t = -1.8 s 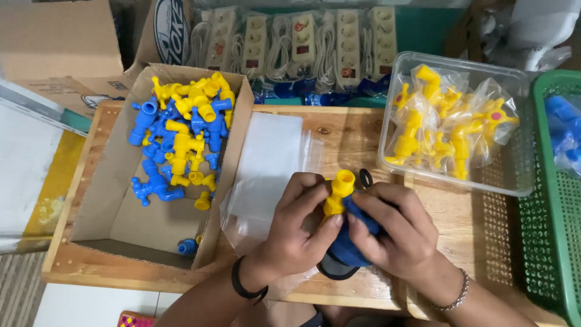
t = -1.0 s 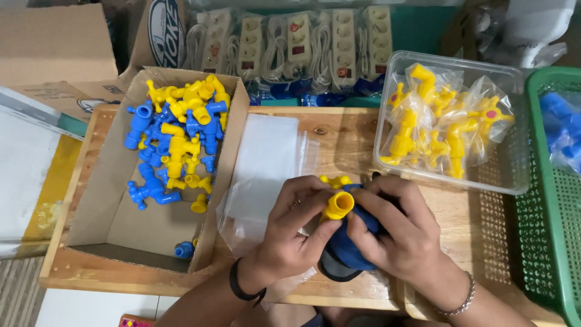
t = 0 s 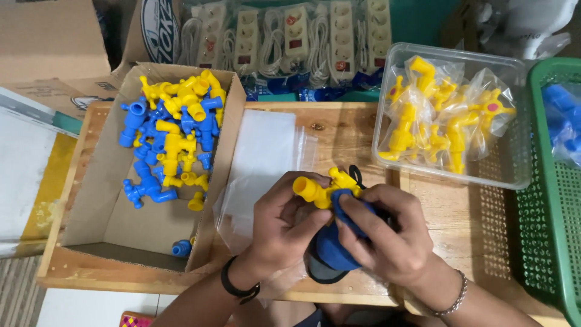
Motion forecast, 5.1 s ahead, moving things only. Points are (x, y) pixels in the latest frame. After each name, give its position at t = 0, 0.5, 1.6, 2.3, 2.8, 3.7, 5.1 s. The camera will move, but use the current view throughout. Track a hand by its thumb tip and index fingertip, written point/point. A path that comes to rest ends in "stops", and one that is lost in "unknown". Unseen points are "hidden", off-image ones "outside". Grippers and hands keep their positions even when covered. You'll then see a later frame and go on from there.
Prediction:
yellow plastic faucet: (324, 192) (321, 192) (323, 188) (323, 206) (319, 200) (316, 187) (330, 200)
left hand: (326, 211)/(325, 184) (326, 207)/(317, 189) (325, 207)/(306, 198) (327, 219)/(301, 214) (323, 213)/(314, 185) (314, 205)/(312, 183) (327, 206)/(336, 187)
right hand: (342, 221)/(349, 195) (342, 218)/(347, 196) (346, 210)/(354, 191) (356, 212)/(366, 185) (349, 220)/(358, 191) (360, 195)/(374, 180) (363, 212)/(362, 188)

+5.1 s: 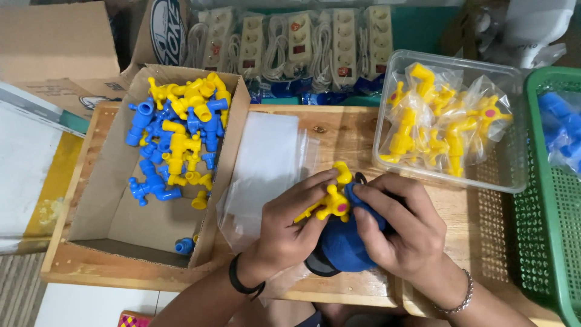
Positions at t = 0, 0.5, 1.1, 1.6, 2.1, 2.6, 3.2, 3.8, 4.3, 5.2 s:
yellow plastic faucet: (330, 200) (328, 197) (322, 198) (323, 191) (327, 194) (328, 193) (328, 201) (331, 201) (324, 192) (327, 190)
blue cloth with black trim: (346, 236) (342, 240) (342, 243) (338, 248) (346, 237) (346, 239) (339, 242) (348, 237) (338, 241) (345, 242)
left hand: (327, 205)/(336, 187) (325, 202)/(335, 188) (330, 207)/(331, 190) (330, 205)/(332, 191) (331, 205)/(334, 200) (332, 205)/(335, 196) (325, 208)/(326, 192) (339, 214)/(334, 185) (327, 204)/(320, 175) (323, 208)/(314, 189)
right hand: (362, 211)/(361, 189) (350, 220)/(348, 198) (354, 217)/(354, 194) (343, 235)/(350, 212) (362, 213)/(370, 190) (360, 220)/(361, 199) (352, 231)/(359, 204) (363, 207)/(371, 185) (346, 218)/(349, 195) (351, 204)/(354, 184)

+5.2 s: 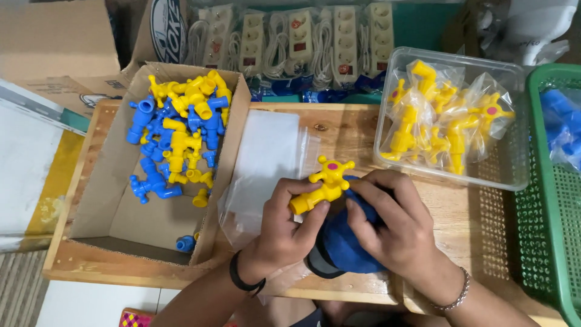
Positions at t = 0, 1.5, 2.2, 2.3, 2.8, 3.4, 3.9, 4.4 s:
left hand: (323, 205)/(315, 187) (327, 199)/(315, 159) (325, 206)/(319, 164) (326, 207)/(325, 168) (324, 204)/(324, 166) (326, 203)/(326, 170) (322, 198)/(321, 168) (325, 196)/(312, 166)
right hand: (352, 201)/(355, 181) (332, 214)/(336, 195) (338, 224)/(341, 203) (348, 208)/(358, 189) (349, 201)/(357, 181) (347, 221)/(354, 196) (348, 210)/(350, 189) (367, 206)/(380, 188)

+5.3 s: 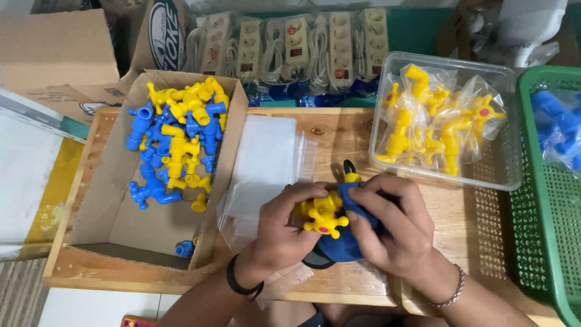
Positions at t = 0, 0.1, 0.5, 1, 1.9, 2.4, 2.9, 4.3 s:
yellow plastic faucet: (324, 212) (323, 213) (328, 214) (329, 213) (328, 214) (317, 199) (321, 191) (324, 199)
blue cloth with black trim: (346, 234) (345, 236) (354, 234) (343, 248) (344, 241) (344, 225) (336, 238) (343, 236)
left hand: (329, 219)/(324, 194) (324, 217)/(324, 197) (324, 210)/(328, 197) (326, 217)/(327, 205) (327, 217)/(326, 200) (323, 210)/(319, 188) (321, 203)/(337, 188) (322, 205)/(328, 204)
right hand: (355, 211)/(357, 187) (353, 215)/(356, 189) (367, 201)/(370, 178) (358, 242)/(345, 214) (361, 216)/(363, 193) (360, 195)/(367, 177) (339, 222)/(340, 198) (347, 211)/(352, 188)

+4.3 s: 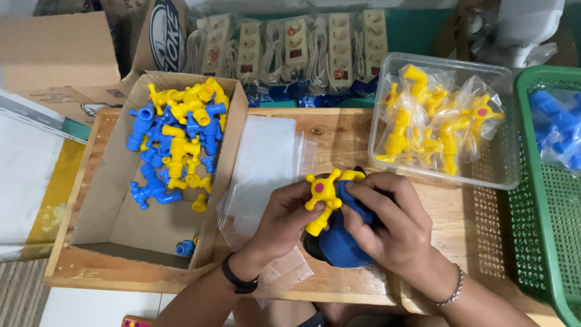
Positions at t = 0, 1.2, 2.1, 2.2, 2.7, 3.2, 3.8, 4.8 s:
yellow plastic faucet: (325, 197) (325, 197) (323, 186) (320, 184) (310, 187) (312, 185) (312, 188) (326, 191)
blue cloth with black trim: (344, 233) (344, 242) (340, 243) (348, 239) (342, 250) (347, 259) (348, 254) (347, 246)
left hand: (323, 204)/(329, 203) (318, 204)/(323, 176) (318, 196)/(322, 182) (320, 195)/(313, 174) (317, 198)/(307, 172) (319, 195)/(308, 170) (323, 199)/(312, 174) (322, 200)/(322, 173)
right hand: (348, 209)/(353, 186) (339, 216)/(342, 198) (343, 224)/(344, 203) (353, 201)/(356, 188) (338, 218)/(341, 196) (330, 220)/(333, 209) (343, 204)/(346, 195) (350, 208)/(353, 188)

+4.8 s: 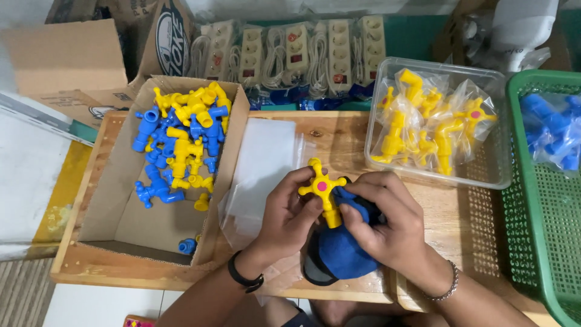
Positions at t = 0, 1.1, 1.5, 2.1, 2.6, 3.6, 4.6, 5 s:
left hand: (319, 199)/(319, 173) (324, 210)/(324, 179) (320, 203)/(324, 172) (319, 200)/(323, 168) (324, 207)/(326, 178) (321, 202)/(322, 177) (331, 204)/(316, 175) (327, 203)/(319, 184)
right hand: (345, 206)/(348, 187) (341, 208)/(344, 190) (336, 218)/(339, 197) (334, 217)/(334, 197) (339, 221)/(345, 199) (357, 212)/(367, 193) (351, 204)/(354, 183) (346, 206)/(347, 190)

